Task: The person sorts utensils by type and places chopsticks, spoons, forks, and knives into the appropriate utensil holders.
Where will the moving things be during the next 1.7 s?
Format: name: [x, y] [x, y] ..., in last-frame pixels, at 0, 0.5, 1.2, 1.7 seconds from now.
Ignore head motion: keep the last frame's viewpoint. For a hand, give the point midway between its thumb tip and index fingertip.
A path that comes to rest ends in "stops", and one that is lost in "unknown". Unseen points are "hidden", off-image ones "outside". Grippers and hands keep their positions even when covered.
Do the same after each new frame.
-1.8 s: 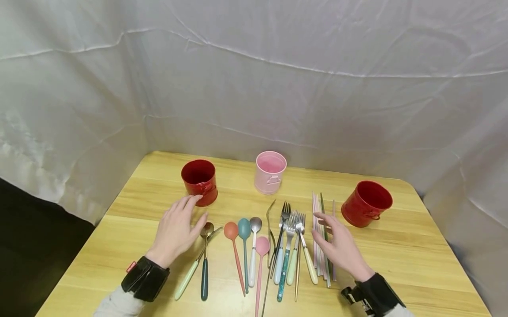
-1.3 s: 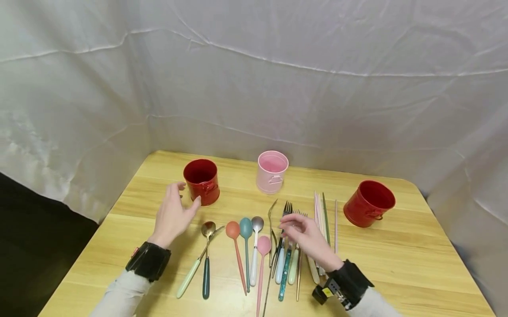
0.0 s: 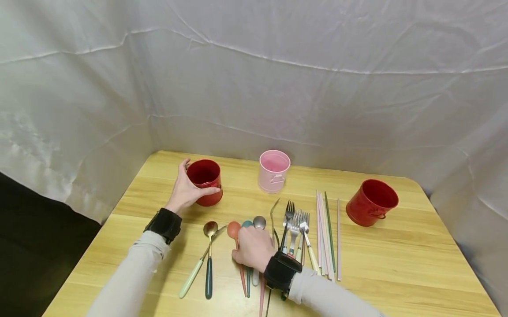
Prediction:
red metal bucket: [205, 182] [209, 184] [213, 188] [213, 189]
orange plastic spoon: [238, 253] [241, 252] [248, 197] [233, 160]
left hand: [205, 173] [212, 179] [216, 184] [216, 184]
right hand: [241, 252] [243, 246] [247, 195] [232, 157]

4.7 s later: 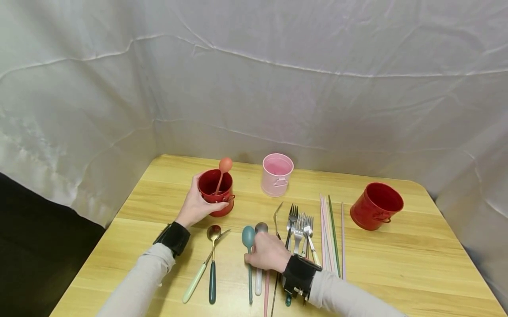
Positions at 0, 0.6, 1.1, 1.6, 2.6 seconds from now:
teal plastic spoon: [249, 260] [252, 248] [254, 225] [254, 191] [232, 170]
right hand: [253, 258] [250, 245] [254, 224] [253, 191] [232, 167]

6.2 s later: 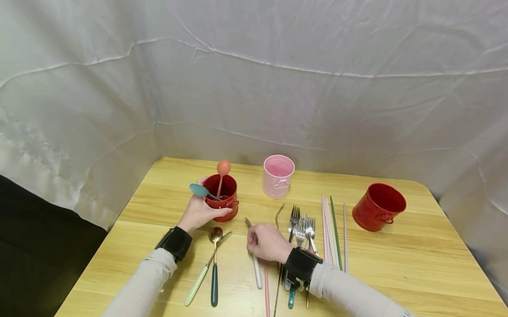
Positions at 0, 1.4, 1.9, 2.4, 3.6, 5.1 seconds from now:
white-handled metal spoon: [254, 254] [253, 247] [256, 236] [257, 225] [239, 171] [215, 186]
right hand: [252, 245] [249, 243] [250, 228] [252, 213] [241, 164] [243, 191]

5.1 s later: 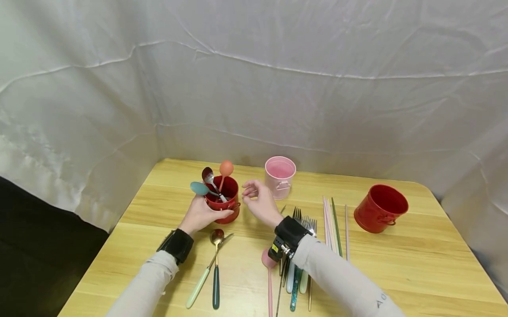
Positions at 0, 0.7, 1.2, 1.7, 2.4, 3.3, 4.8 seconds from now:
pink plastic spoon: [270, 285] [270, 285] [270, 285] [270, 285] [268, 287] [258, 278] [248, 209]
right hand: [245, 193] [255, 218] [259, 247] [260, 286] [262, 298] [255, 280] [249, 205]

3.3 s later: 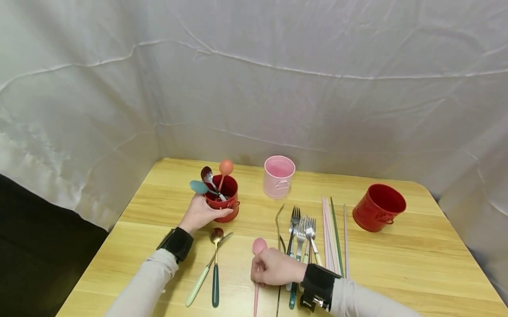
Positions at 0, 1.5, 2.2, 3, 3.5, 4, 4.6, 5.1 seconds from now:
pink plastic spoon: [257, 276] [249, 208] [243, 170] [237, 184] stops
left hand: [229, 195] [229, 196] [229, 197] [229, 197] [228, 197] [214, 199] [204, 245] [220, 265]
right hand: [255, 278] [248, 204] [241, 169] [243, 183] [245, 205] [241, 198] [224, 190] [223, 192]

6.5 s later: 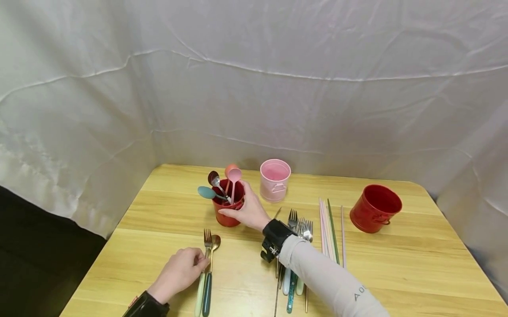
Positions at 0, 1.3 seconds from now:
fork with pale green handle: [204, 271] [246, 213]
left hand: [207, 265] [250, 211]
right hand: [229, 196] [286, 182]

